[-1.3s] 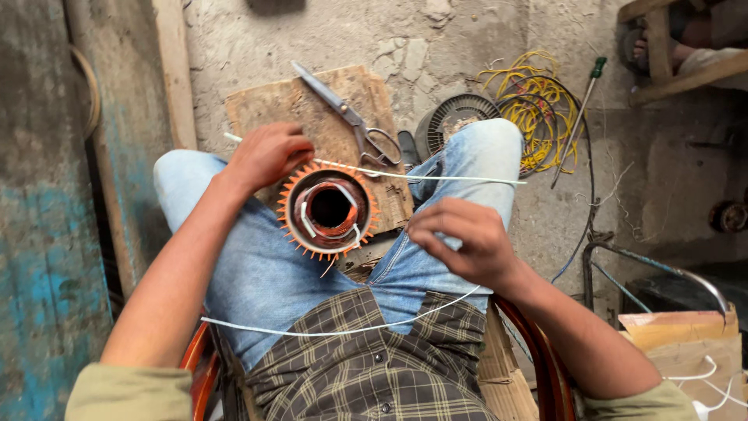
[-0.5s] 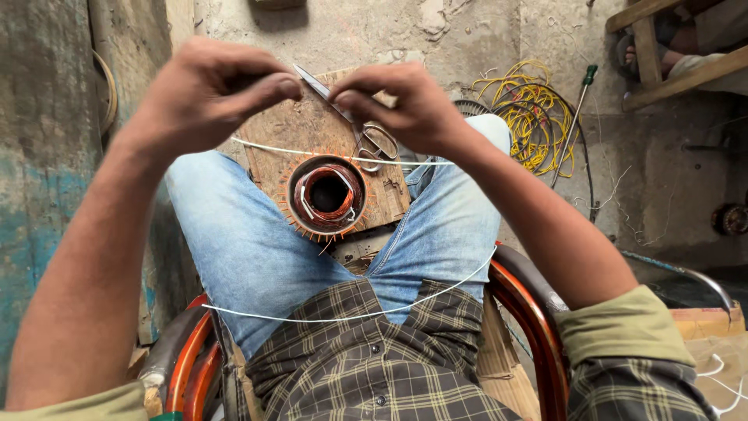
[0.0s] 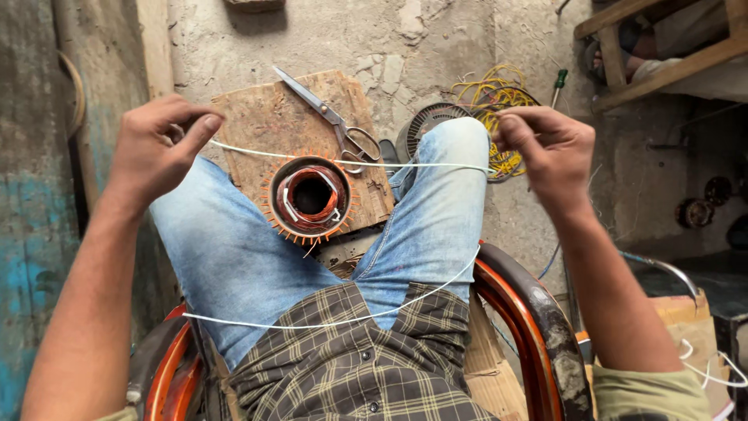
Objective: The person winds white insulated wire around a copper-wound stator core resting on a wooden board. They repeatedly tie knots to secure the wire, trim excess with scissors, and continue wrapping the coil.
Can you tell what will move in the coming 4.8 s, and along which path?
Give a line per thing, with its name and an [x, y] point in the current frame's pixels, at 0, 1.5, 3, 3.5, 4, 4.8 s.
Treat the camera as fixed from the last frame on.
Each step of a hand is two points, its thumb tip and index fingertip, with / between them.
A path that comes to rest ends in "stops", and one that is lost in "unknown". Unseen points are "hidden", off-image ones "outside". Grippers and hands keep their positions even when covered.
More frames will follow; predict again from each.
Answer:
thin copper wire strand: [356, 115] [328, 217] [371, 228] [366, 233] [359, 229] [365, 233]
left hand: [214, 121]/[215, 108] [310, 214]/[307, 202] [365, 239]/[363, 226] [363, 242]/[356, 231] [360, 241]/[351, 231] [360, 247]/[357, 234]
right hand: [505, 119]/[499, 115] [349, 232]/[346, 217] [380, 234]/[383, 224] [376, 234]/[385, 212] [379, 236]/[368, 222] [381, 244]/[372, 228]

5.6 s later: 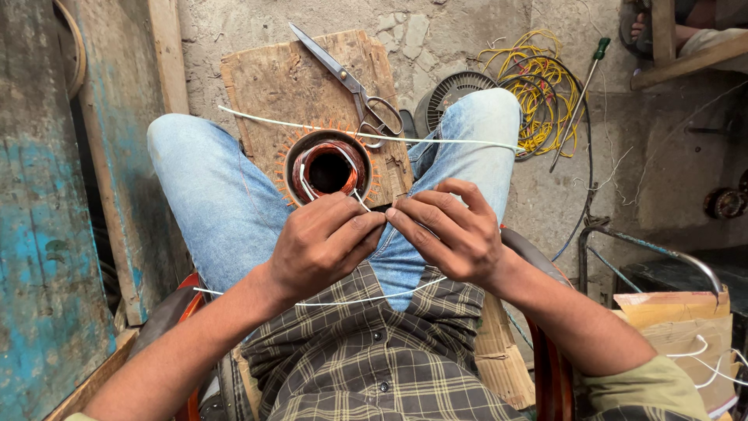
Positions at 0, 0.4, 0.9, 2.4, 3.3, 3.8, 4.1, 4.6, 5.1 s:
right hand: [405, 224]/[394, 208] [405, 230]/[403, 218] [395, 228]/[399, 215] [397, 227]/[396, 215] [396, 231]/[396, 224] [398, 229]/[393, 214] [392, 229]/[391, 225] [395, 227]/[397, 221] [397, 226]/[394, 210]

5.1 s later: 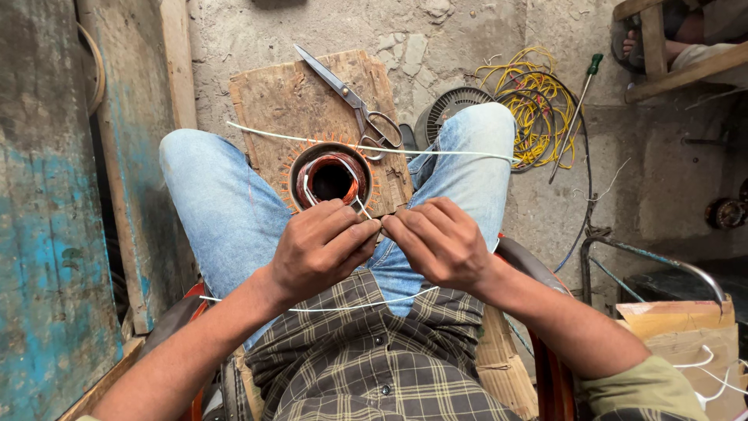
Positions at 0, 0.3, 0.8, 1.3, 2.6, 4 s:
right hand: [395, 233]/[392, 217] [392, 240]/[390, 234] [391, 231]/[392, 223] [400, 238]/[393, 220] [388, 238]/[391, 220] [398, 250]/[398, 233]

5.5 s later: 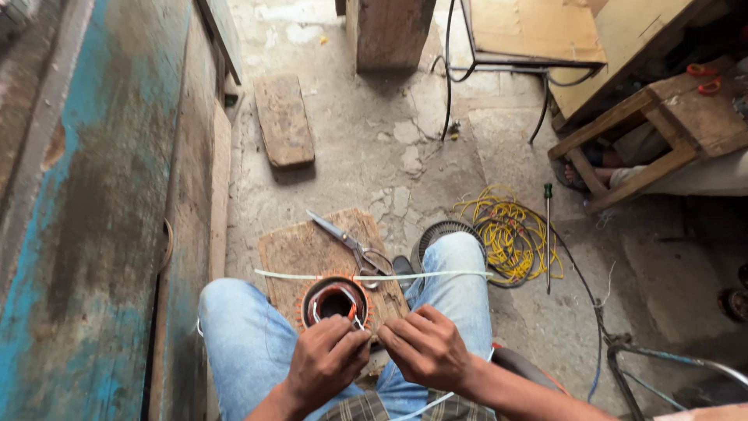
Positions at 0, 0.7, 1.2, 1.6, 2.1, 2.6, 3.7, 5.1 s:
large metal scissors: [351, 243] [351, 243] [350, 234] [439, 229] [423, 320] [417, 315] [398, 223] [346, 239]
thin copper wire strand: [375, 333] hidden hidden hidden [358, 261] [357, 256] hidden hidden
left hand: [367, 345]/[364, 335] [369, 326]/[364, 318] [384, 288]/[383, 285] [375, 284]/[378, 282] [366, 287]/[368, 284] [384, 294]/[388, 290] [366, 297]/[362, 283] [322, 318]/[320, 310]
right hand: [386, 342]/[386, 329] [386, 282]/[390, 286] [369, 258]/[359, 230] [454, 265]/[453, 227] [429, 380]/[435, 322] [424, 373]/[425, 323] [408, 256]/[411, 223] [337, 314]/[333, 301]

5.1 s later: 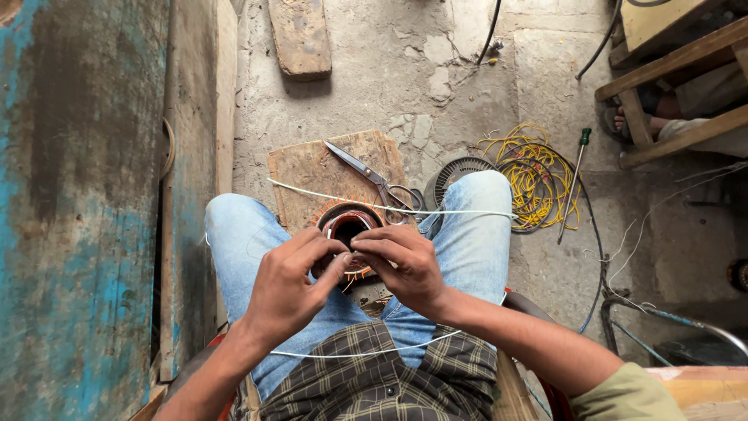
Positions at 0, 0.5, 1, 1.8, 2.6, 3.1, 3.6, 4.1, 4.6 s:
left hand: [344, 259]/[342, 250] [324, 258]/[316, 247] [336, 303]/[325, 294] [336, 263]/[336, 243] [361, 209]/[361, 189] [365, 221]/[370, 208] [358, 241]/[377, 222] [351, 287]/[367, 225] [369, 234]/[360, 225]
right hand: [358, 257]/[356, 242] [366, 255]/[366, 247] [374, 268]/[371, 256] [373, 237]/[373, 218] [375, 240]/[369, 227] [375, 233]/[373, 218] [377, 250]/[376, 239] [377, 254]/[373, 244] [385, 269]/[378, 259]

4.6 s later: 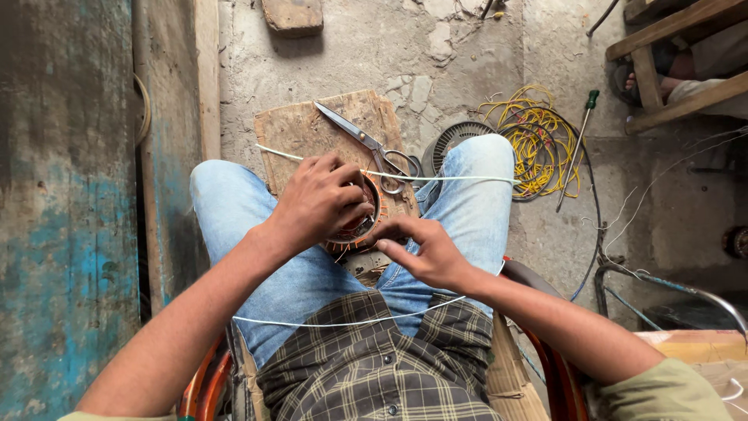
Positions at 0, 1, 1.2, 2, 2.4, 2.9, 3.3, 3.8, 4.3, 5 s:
long thin copper wire strand: hidden hidden hidden hidden [701, 257] [558, 236] [382, 210] [371, 234] [357, 233] [360, 219]
left hand: [367, 211]/[357, 202] [370, 213]/[363, 194] [374, 213]/[366, 192] [371, 210]/[364, 192] [368, 210]/[358, 195] [370, 208]/[361, 199] [359, 208]/[358, 195] [367, 258]/[358, 234] [356, 243]/[353, 233] [356, 232]/[347, 223]
right hand: [384, 247]/[376, 237] [408, 238]/[404, 244] [462, 258]/[449, 264] [715, 361]/[712, 367] [702, 359]/[698, 364] [412, 212]/[405, 215] [405, 202]/[396, 202] [405, 224]/[402, 224] [384, 222]/[381, 218] [373, 225]/[377, 219]

